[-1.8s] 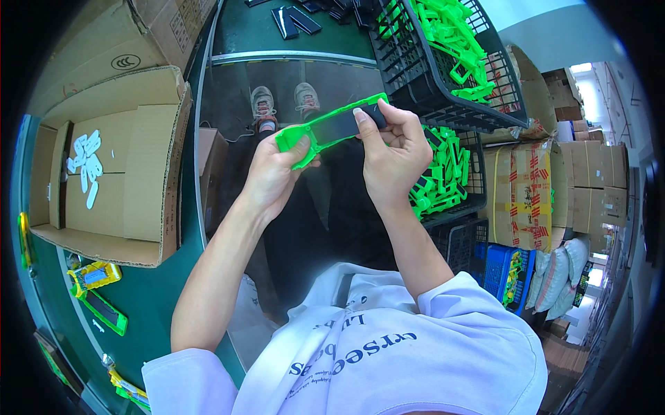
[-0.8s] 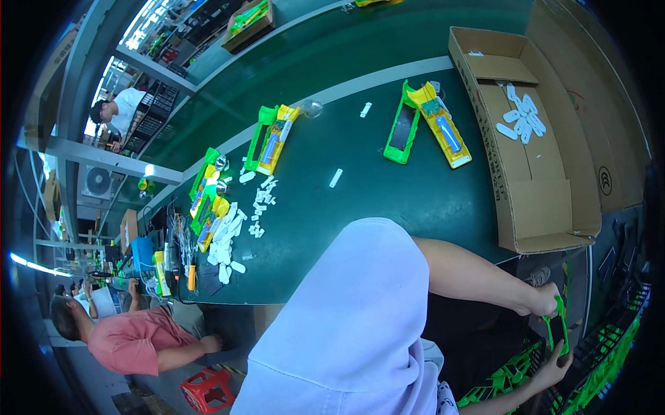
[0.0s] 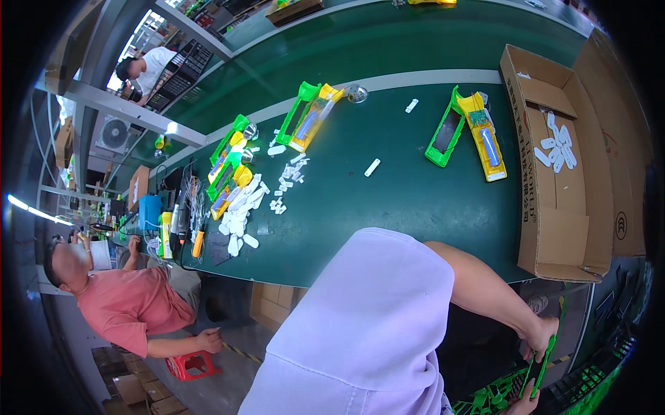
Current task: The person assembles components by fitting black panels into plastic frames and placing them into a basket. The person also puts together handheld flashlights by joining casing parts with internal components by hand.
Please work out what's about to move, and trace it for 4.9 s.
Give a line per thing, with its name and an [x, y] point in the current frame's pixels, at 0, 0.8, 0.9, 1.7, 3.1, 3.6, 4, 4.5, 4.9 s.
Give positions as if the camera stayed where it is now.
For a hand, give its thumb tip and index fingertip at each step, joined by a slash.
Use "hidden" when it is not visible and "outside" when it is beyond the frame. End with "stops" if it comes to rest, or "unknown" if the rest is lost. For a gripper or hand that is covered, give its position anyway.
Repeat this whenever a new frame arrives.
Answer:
green plastic frame: [540, 363] [544, 371] [543, 374] [523, 382] hidden hidden hidden hidden hidden
black panel: [537, 370] [541, 376] [538, 380] [522, 388] hidden hidden hidden hidden hidden
left hand: [535, 360]/[537, 351] [538, 365]/[539, 355] [537, 368]/[539, 358] [523, 374]/[523, 363] [436, 350]/[438, 344] [391, 349]/[391, 341] [317, 263]/[322, 269] [313, 273]/[316, 276] [375, 169]/[369, 166]
right hand: [537, 378]/[525, 392] [541, 381]/[537, 389] [538, 384]/[532, 393] [529, 412]/[531, 391] [427, 374]/[427, 369] [395, 356]/[400, 353] [392, 358]/[397, 364] [376, 353]/[385, 362] [444, 270]/[451, 285]

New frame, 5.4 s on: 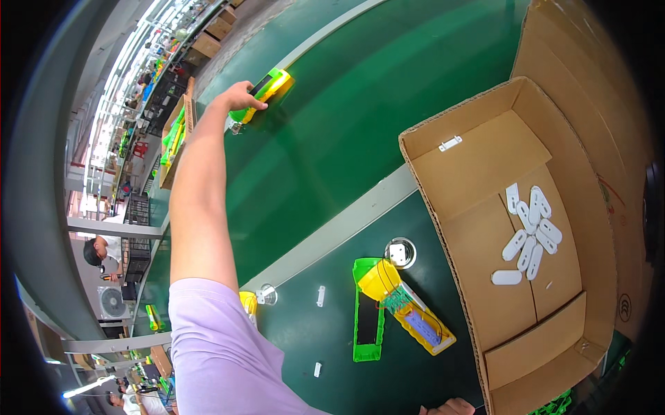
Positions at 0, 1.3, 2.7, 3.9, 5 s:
green and yellow flashlight: [262, 95] outside outside outside outside
left hand: [264, 107]/[253, 87] outside outside outside [270, 405]/[267, 403]
right hand: [426, 394]/[435, 409] outside outside outside outside

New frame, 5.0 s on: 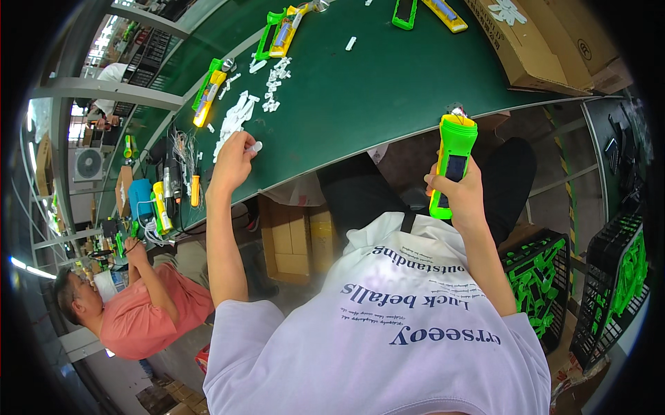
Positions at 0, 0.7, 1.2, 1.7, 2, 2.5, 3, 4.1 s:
green and yellow flashlight: [452, 166] [456, 169] [443, 175] [445, 176] [428, 181] [426, 171] [430, 188] [464, 180]
white oval plastic cover: [255, 147] [289, 143] [424, 171] [434, 167] [435, 171] [437, 176] [439, 182] [473, 176]
left hand: [254, 152]/[252, 146] [291, 147]/[289, 133] [419, 174]/[415, 151] [430, 174]/[429, 164] [431, 166]/[425, 156] [442, 166]/[425, 146] [413, 103]/[402, 121] [299, 88]/[295, 86]
right hand: [429, 179]/[440, 160] [432, 185]/[443, 164] [426, 200]/[428, 167] [426, 195]/[430, 162] [411, 205]/[420, 183] [409, 200]/[433, 178] [425, 210]/[414, 192] [453, 197]/[444, 185]

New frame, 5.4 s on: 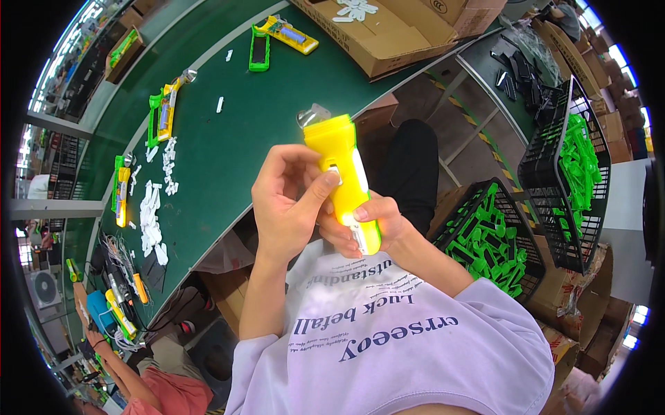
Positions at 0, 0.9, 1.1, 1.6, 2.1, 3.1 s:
green and yellow flashlight: [344, 182] [331, 192] [323, 190] [314, 188] [342, 190] [345, 204]
white oval plastic cover: [359, 171] [337, 185] [332, 185] [324, 181] [356, 180] [357, 197]
left hand: [335, 179]/[322, 167] [316, 183]/[317, 160] [311, 174]/[320, 160] [296, 169]/[313, 165] [329, 167]/[344, 160] [328, 192]/[337, 175]
right hand: [356, 215]/[332, 211] [321, 221]/[316, 221] [315, 215]/[315, 213] [307, 209]/[302, 203] [336, 218]/[330, 214] [341, 243]/[330, 223]

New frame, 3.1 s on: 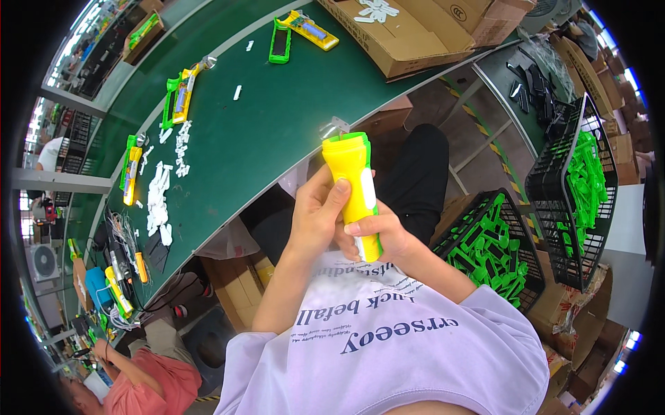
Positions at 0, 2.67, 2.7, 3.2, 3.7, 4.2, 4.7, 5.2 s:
green and yellow flashlight: [355, 195] [132, 100] stops
left hand: [341, 181]/[351, 167] [243, 202]/[235, 195] [254, 220]/[248, 212] [294, 203]/[290, 196] [316, 187]/[312, 181] [319, 181]/[316, 174] [361, 165]/[355, 148] [351, 167]/[351, 155]
right hand: [349, 232]/[339, 212] [342, 150]/[347, 132] [350, 162]/[356, 146] [352, 251]/[352, 244] [372, 239]/[370, 233] [404, 221]/[402, 218] [460, 204]/[459, 209] [515, 197]/[510, 194]

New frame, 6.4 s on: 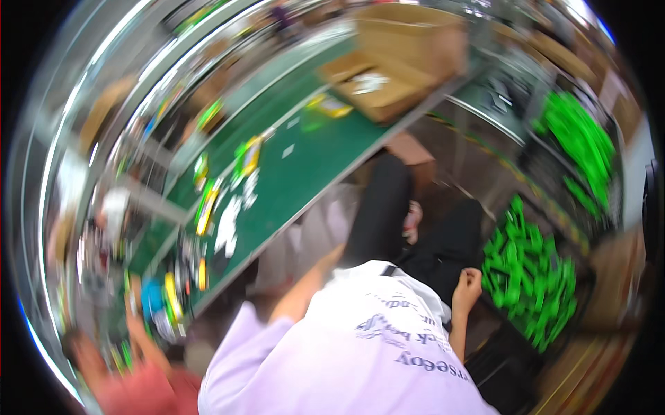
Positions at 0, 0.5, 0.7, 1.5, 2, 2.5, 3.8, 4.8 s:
left hand: [341, 231]/[348, 235] [364, 232]/[371, 240] [358, 233]/[360, 246] [405, 201]/[405, 197] [433, 169]/[433, 167] [195, 69]/[193, 33] [198, 103]/[192, 60] [200, 78]/[205, 45]
right hand: [461, 271]/[463, 269] [431, 247]/[430, 243] [431, 244]/[438, 240] [433, 265]/[438, 257] [417, 264]/[422, 264] [478, 210]/[480, 210] [415, 88]/[428, 98] outside/[377, 19]

